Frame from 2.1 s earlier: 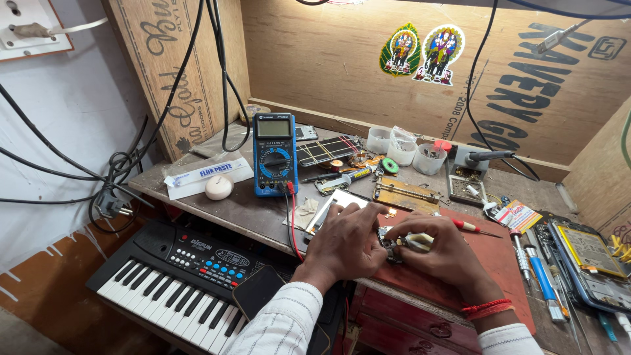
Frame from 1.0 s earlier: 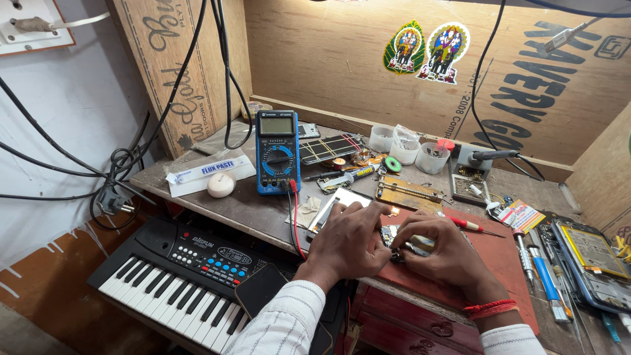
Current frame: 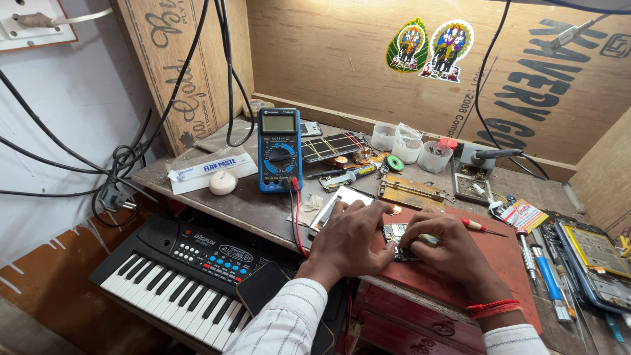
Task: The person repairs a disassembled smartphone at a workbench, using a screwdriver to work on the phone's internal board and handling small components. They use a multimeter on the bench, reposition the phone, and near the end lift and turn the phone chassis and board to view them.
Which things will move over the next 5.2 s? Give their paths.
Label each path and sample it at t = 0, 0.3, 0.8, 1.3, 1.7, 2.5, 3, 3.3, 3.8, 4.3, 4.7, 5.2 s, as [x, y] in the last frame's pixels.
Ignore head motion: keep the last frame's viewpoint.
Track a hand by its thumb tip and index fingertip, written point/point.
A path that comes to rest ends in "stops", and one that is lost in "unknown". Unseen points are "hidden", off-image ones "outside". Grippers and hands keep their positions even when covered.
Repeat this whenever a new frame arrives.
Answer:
left hand: [393, 247]/[391, 210] [393, 247]/[391, 211] [389, 244]/[390, 211] [389, 244]/[392, 213] [388, 244]/[390, 212] [390, 245]/[390, 212] [390, 245]/[390, 211] [391, 245]/[391, 212] [396, 249]/[384, 233] stops

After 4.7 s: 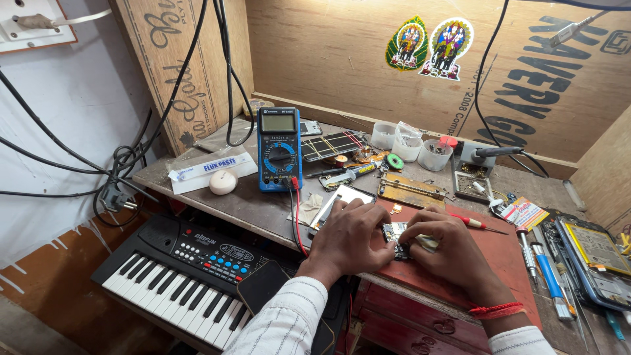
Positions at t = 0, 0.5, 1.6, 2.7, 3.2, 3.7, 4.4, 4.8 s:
left hand: [393, 246]/[382, 227] [394, 246]/[381, 226] [390, 243]/[383, 224] [387, 243]/[391, 239] [390, 254]/[397, 252] stops
right hand: [412, 249]/[403, 242] [412, 248]/[404, 242] [407, 252]/[401, 246] [421, 247]/[413, 239] [426, 243]/[421, 235] stops

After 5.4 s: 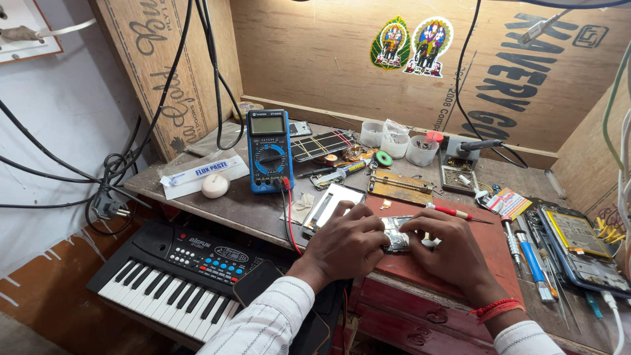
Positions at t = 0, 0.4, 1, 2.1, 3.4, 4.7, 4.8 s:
right hand: [409, 236]/[403, 229] [406, 241]/[400, 233] [404, 246]/[392, 238] [409, 251]/[398, 240] stops

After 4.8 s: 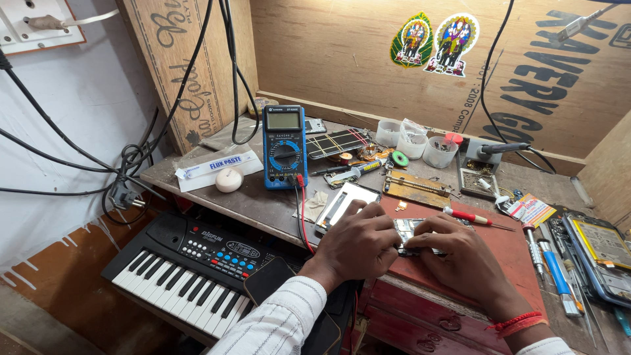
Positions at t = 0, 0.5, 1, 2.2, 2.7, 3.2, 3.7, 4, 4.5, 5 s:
left hand: [393, 249]/[390, 246] [394, 251]/[390, 246] [394, 249]/[390, 246] [393, 250]/[393, 245] [394, 250]/[390, 246] [393, 250]/[390, 246] [391, 242]/[398, 233] [386, 237]/[396, 221] [387, 236]/[398, 218] [386, 233]/[395, 204]
right hand: [421, 253]/[409, 245] [415, 257]/[407, 248] [422, 248]/[411, 243] [420, 250]/[405, 238] [424, 251]/[408, 241] [425, 249]/[407, 242] [429, 249]/[407, 241] [433, 248]/[413, 244] [435, 246]/[413, 243] [437, 246]/[417, 225]

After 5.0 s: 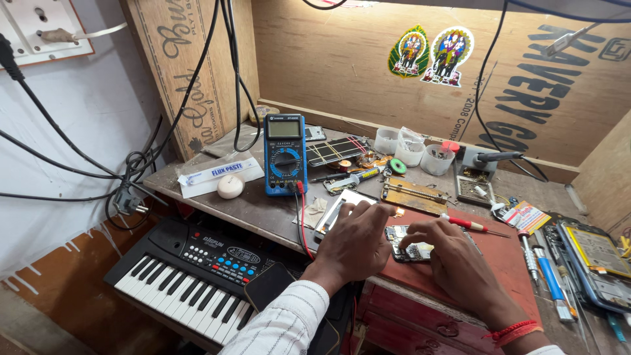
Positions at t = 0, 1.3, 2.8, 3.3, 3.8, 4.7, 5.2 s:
disassembled smartphone chassis with board: [415, 243] [429, 245] [421, 246] [420, 246] [420, 245] [430, 245] [429, 246]
small copper-coloured shield piece: [399, 212] [399, 212] hidden hidden hidden [401, 236] [402, 234]
left hand: [381, 240]/[390, 211] [402, 266]/[393, 209] [387, 250]/[392, 201] [387, 248]/[389, 200] [388, 248]/[390, 202] [391, 251]/[386, 232] [389, 251]/[386, 232]
right hand: [431, 252]/[412, 232] [480, 222]/[475, 205] [405, 217]/[401, 211] [407, 213]/[408, 209] [416, 233]/[412, 225] [411, 252]/[408, 242] [408, 251]/[402, 239]

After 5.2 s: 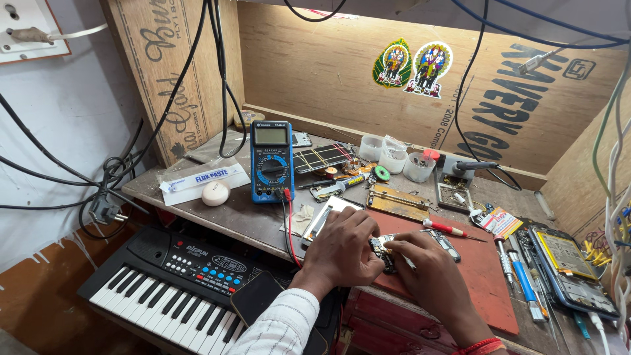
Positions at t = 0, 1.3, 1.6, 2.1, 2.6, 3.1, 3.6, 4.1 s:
small copper-coloured shield piece: [386, 240] [384, 242] [392, 251] [392, 252] [392, 251] [391, 250] [389, 250] [394, 249]
left hand: [374, 257]/[371, 238] [376, 260]/[373, 239] [373, 258]/[374, 244] [373, 258]/[375, 254] [374, 258]/[376, 252] stops
right hand: [393, 257]/[387, 245] [405, 263]/[384, 248] [427, 252]/[409, 241] [419, 254]/[403, 246] [424, 253]/[406, 245] [417, 254]/[401, 247] [413, 255]/[397, 248] [421, 253]/[400, 235]

